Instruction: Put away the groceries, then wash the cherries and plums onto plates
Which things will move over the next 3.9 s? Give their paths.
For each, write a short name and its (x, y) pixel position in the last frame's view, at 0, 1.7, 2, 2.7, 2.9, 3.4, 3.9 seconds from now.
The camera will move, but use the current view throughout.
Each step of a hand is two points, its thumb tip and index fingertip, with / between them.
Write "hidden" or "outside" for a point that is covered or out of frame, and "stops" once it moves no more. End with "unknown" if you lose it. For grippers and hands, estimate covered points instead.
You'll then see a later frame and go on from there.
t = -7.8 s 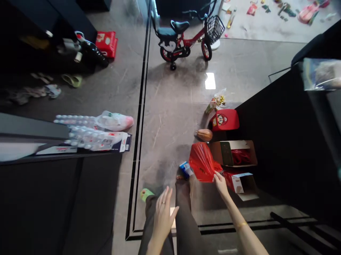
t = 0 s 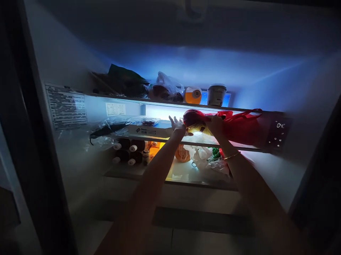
red plastic grocery bag: (229, 126) (219, 125) (218, 126) (222, 126) (221, 125) (228, 126) (228, 126)
small yellow food packet: (196, 128) (185, 115) (203, 119) (190, 123) (184, 119) (174, 116) (153, 118)
left hand: (190, 133)/(185, 124) (196, 112)/(198, 114) (200, 121)/(198, 117) (190, 132)/(193, 126) (182, 124)/(185, 126) (170, 132)/(174, 124) (137, 137)/(142, 128)
right hand: (204, 117)/(205, 117) (231, 118)/(224, 111) (217, 120)/(218, 112) (207, 121)/(208, 113) (210, 124)/(217, 114) (171, 115)/(168, 112) (161, 124)/(155, 116)

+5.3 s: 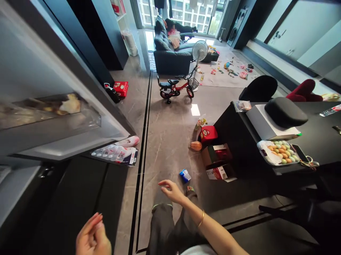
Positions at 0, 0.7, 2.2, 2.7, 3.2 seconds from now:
clear bag of cherries and plums: (202, 123) hidden (203, 119) (204, 116) (204, 112)
right hand: (162, 187)/(158, 184) (163, 140)/(161, 135) (206, 115)/(204, 116) unknown

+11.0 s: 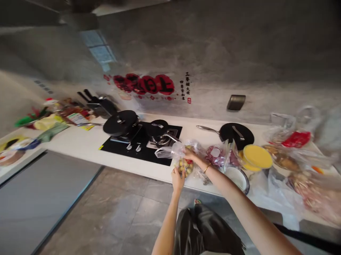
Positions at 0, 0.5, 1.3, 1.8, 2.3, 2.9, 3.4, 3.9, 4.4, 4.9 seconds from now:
left hand: (183, 171)/(179, 167) (187, 182)/(177, 170) unknown

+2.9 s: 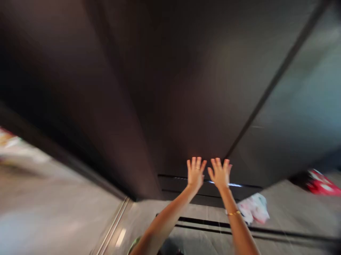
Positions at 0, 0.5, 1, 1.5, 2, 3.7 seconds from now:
dark fridge door with jar shelves: (197, 92) (121, 119) hidden hidden hidden hidden
black dish drawer: hidden (8, 162) (8, 162) (8, 162) (8, 162) outside
left hand: (205, 176)/(207, 162) (120, 227)/(120, 204) outside outside outside outside
right hand: (212, 169)/(214, 161) (125, 215)/(128, 202) outside outside outside (1, 184)/(2, 185)

